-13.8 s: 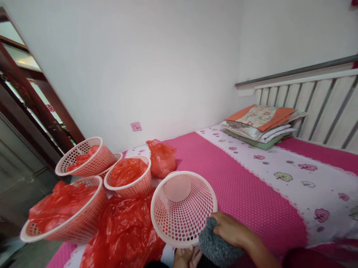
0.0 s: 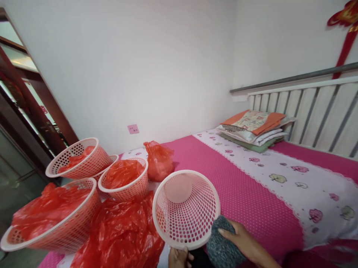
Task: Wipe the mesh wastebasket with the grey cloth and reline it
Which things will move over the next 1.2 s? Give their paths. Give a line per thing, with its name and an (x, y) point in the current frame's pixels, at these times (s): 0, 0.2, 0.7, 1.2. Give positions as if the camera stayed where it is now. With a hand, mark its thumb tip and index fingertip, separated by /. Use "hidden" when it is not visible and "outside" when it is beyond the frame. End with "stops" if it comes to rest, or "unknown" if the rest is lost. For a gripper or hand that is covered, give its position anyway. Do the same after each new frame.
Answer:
grey cloth: (223, 243) (216, 248) (215, 249) (217, 247)
left hand: (190, 244)/(185, 246) (179, 237)/(174, 233) (192, 236)/(188, 233) (192, 243)/(187, 232)
right hand: (218, 228)/(213, 227) (214, 230)/(210, 232) (214, 236)/(209, 240) (232, 249)/(214, 232)

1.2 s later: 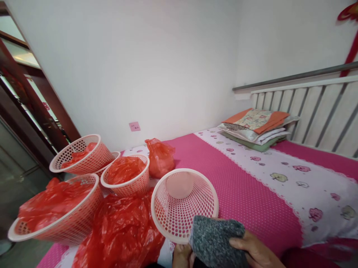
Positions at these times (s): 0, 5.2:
grey cloth: (218, 242) (172, 233)
right hand: (232, 244)/(215, 228) (179, 250)/(168, 246)

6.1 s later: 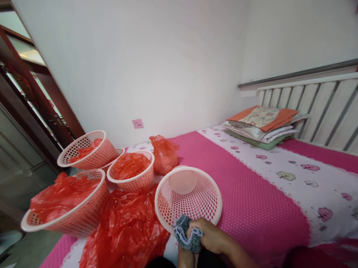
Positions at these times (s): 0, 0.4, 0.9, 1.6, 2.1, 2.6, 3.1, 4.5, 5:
empty pink mesh wastebasket: (188, 199) (187, 200) (187, 199) (184, 195) (186, 197) (188, 199) (185, 200) (183, 195) (187, 197)
grey cloth: (187, 234) (203, 242) (227, 248) (230, 235) (232, 243) (235, 246) (235, 242) hidden (182, 178)
left hand: (192, 227)/(190, 225) (195, 231)/(195, 228) (195, 232)/(189, 224) (184, 227)/(184, 220) (188, 231)/(186, 228) (191, 232)/(189, 230) (187, 229)/(185, 227) (189, 221)/(188, 218) (193, 225)/(191, 222)
right hand: (199, 241)/(187, 241) (215, 247)/(202, 246) (237, 250)/(229, 243) (246, 236)/(231, 221) (250, 244)/(233, 227) (251, 245)/(234, 228) (252, 244)/(235, 230) unknown

